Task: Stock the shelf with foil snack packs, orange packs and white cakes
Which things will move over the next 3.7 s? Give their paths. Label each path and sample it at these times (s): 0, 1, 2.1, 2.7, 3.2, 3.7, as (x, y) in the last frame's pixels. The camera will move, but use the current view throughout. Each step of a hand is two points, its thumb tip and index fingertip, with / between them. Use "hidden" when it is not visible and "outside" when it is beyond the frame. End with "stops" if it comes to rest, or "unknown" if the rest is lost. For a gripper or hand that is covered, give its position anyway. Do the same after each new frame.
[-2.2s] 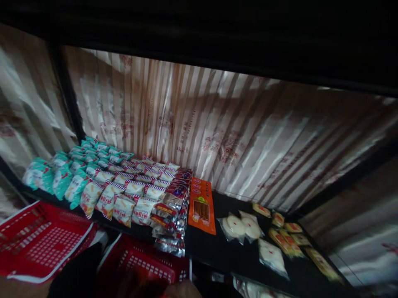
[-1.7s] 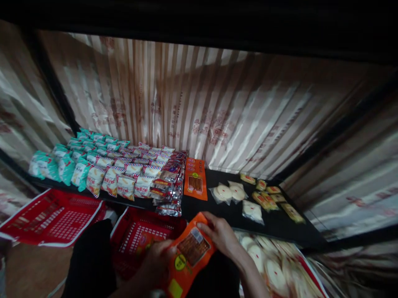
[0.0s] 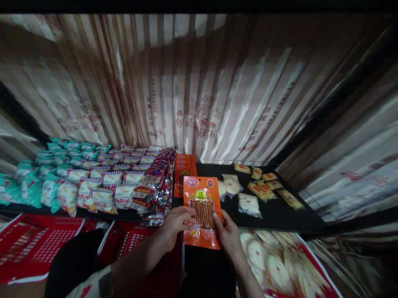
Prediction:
orange snack pack: (201, 211) (188, 188) (185, 188) (183, 189) stops
left hand: (193, 213)/(195, 211) (190, 211)/(192, 201) (190, 217)/(190, 203) (189, 219)/(191, 205) stops
right hand: (213, 214)/(209, 210) (197, 185)/(200, 180) (191, 183)/(191, 176) (180, 181)/(185, 172) stops

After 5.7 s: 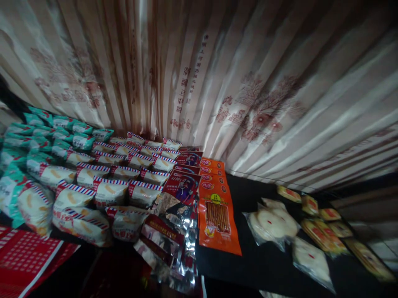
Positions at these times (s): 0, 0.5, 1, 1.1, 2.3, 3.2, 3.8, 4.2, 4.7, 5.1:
orange snack pack: hidden hidden outside outside outside outside outside (261, 277) (224, 232) (220, 231)

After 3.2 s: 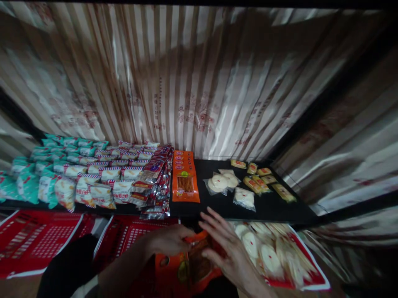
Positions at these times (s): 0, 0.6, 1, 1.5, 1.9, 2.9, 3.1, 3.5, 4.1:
orange snack pack: (188, 267) (206, 231) (200, 200) (187, 189) stops
left hand: (190, 249)/(198, 254) (181, 195)/(194, 199) (190, 216)/(188, 203) (191, 216)/(192, 202) (188, 217)/(189, 202) (187, 215)/(186, 200) (190, 215)/(191, 201) stops
right hand: (204, 248)/(198, 225) (219, 225)/(216, 226) (209, 199)/(208, 202) (197, 187)/(197, 187) (197, 189)/(199, 182) (195, 188)/(197, 186) (194, 187)/(197, 182) (193, 186)/(196, 181) (193, 176)/(195, 170)

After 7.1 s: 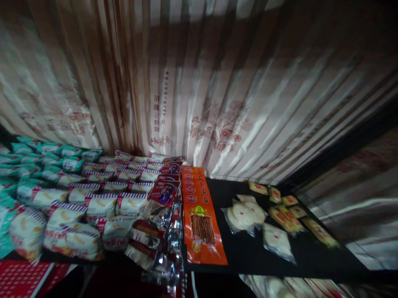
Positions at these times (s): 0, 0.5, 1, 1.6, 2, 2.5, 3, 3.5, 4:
orange snack pack: hidden hidden outside outside (215, 259) (206, 242) (204, 240) stops

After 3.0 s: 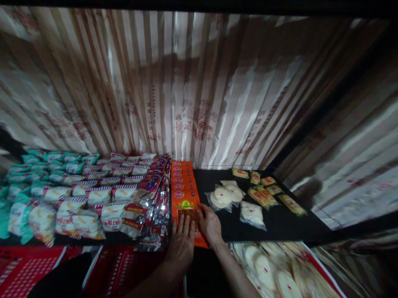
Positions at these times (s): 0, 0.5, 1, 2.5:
left hand: (190, 235)/(194, 221) (194, 237)/(195, 223) (195, 236)/(195, 222) (197, 245)/(195, 219)
right hand: (201, 209)/(199, 205) (201, 210)/(199, 205) (201, 210)/(199, 205) (192, 202)/(196, 193)

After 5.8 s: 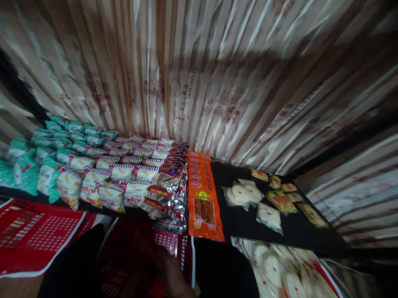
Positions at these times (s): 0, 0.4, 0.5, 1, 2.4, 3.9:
orange snack pack: hidden (135, 288) (144, 288) (207, 289) (246, 280) (225, 232)
right hand: (155, 259)/(148, 259) (167, 294)/(161, 295) outside/(167, 297) outside/(212, 284) (263, 267)/(253, 251) (238, 230)/(227, 222)

